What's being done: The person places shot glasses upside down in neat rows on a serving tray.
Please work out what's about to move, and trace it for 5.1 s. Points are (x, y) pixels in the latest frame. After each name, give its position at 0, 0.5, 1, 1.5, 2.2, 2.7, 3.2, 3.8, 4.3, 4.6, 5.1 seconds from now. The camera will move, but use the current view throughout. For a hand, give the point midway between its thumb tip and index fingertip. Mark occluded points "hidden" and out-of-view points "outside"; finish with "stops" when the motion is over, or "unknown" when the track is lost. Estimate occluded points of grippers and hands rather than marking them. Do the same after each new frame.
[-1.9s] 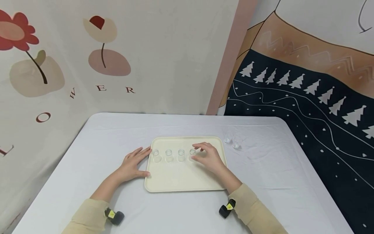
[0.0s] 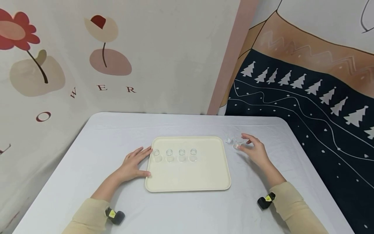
clear shot glass: (238, 142) (238, 142) (238, 142) (239, 143) (236, 148) (227, 148) (213, 152) (206, 155) stops
right hand: (235, 141) (234, 143) (233, 145) (233, 146) (230, 150) (222, 149) (210, 150) (199, 151) (197, 153) (201, 151) (217, 142)

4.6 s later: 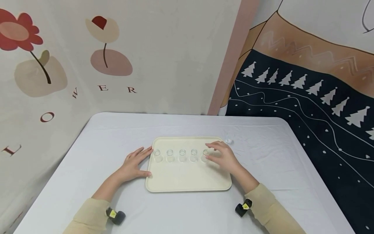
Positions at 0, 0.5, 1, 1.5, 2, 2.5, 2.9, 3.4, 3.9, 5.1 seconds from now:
clear shot glass: (230, 138) (230, 138) (230, 138) (230, 138) (231, 138) (232, 139) (236, 141) (236, 145) (229, 146) hidden
right hand: (201, 151) (217, 142) (227, 137) (226, 138) (224, 140) (226, 141) (229, 144) (228, 146) (226, 147) unknown

